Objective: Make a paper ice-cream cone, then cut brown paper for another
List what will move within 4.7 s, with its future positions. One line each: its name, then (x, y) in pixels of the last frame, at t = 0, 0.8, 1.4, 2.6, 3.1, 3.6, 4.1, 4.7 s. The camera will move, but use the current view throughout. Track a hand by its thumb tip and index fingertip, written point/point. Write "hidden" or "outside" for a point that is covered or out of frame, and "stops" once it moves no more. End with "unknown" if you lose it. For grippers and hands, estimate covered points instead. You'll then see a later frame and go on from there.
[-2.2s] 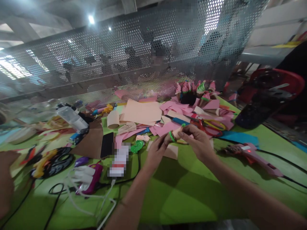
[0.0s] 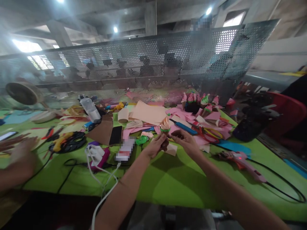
peach and green paper ice-cream cone: (165, 127) (173, 132) (173, 130) (171, 133) (173, 130) (173, 130) (171, 132) (171, 134)
left hand: (167, 134)/(168, 138) (171, 144)/(173, 141) (166, 134)/(168, 133) (163, 135)/(164, 137) (157, 133)/(158, 136) (169, 136)/(172, 135) (170, 139)/(171, 137) (170, 139)/(171, 138)

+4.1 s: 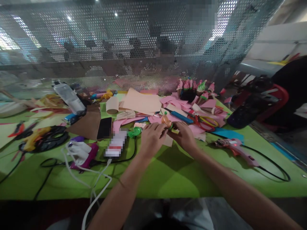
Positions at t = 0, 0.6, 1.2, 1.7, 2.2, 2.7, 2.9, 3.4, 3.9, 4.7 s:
left hand: (166, 130)/(167, 128) (165, 130)/(167, 129) (163, 129)/(165, 129) (157, 127)/(158, 128) (166, 129)/(168, 127) (167, 130)/(167, 129) (167, 130)/(167, 130) (166, 128)/(166, 129) (156, 124)/(157, 127) (168, 131)/(165, 125)

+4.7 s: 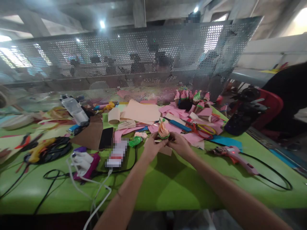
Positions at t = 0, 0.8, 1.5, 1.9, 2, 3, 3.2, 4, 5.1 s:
right hand: (165, 143)/(163, 139) (171, 132)/(173, 135) (171, 132)/(172, 133) (171, 132)/(172, 134) (171, 132)/(173, 135) (171, 132)/(171, 132) (172, 132)/(172, 132) (172, 133)/(172, 136) (173, 133)/(173, 135)

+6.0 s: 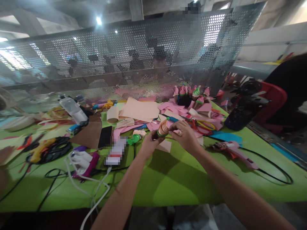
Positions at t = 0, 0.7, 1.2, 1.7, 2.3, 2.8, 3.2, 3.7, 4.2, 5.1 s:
peach and green paper ice-cream cone: (163, 130) (163, 131) (163, 131) (161, 130) (154, 128) (155, 127) (161, 129) (172, 119) (190, 81) (207, 89)
left hand: (166, 138)/(164, 133) (165, 138)/(164, 133) (166, 138)/(164, 134) (165, 137)/(162, 132) (164, 136)/(158, 131) (164, 135)/(162, 131) (167, 139)/(162, 135) (162, 138)/(162, 134) (162, 137)/(163, 134) (162, 136)/(163, 139)
right hand: (170, 130)/(170, 133) (167, 133)/(167, 136) (168, 133)/(167, 136) (168, 131)/(168, 133) (162, 140)/(162, 138) (162, 140)/(162, 140) (163, 141)/(161, 138) (167, 130)/(167, 128) (186, 95)/(188, 95) (207, 99)/(211, 97)

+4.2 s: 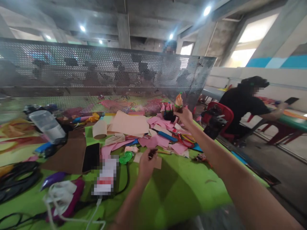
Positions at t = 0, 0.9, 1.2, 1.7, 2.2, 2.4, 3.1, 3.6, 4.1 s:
peach and green paper ice-cream cone: (178, 104) (189, 109) (187, 112) stops
left hand: (157, 153)/(157, 151) (158, 154)/(157, 155) (159, 154)/(158, 155) (158, 154)/(158, 154) (157, 153)/(158, 152) (155, 152)/(157, 152) (162, 157)/(164, 157) (153, 153)/(156, 154) (154, 150)/(155, 153)
right hand: (174, 114)/(175, 113) (188, 116)/(191, 115) (188, 119)/(191, 117) (187, 119)/(189, 118) unknown

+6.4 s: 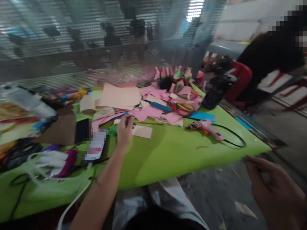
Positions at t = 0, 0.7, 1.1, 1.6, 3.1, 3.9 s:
left hand: (133, 117)/(134, 118) (140, 122)/(142, 122) (141, 125)/(142, 122) (119, 133)/(116, 125) (120, 135)/(124, 127) (132, 136)/(130, 129)

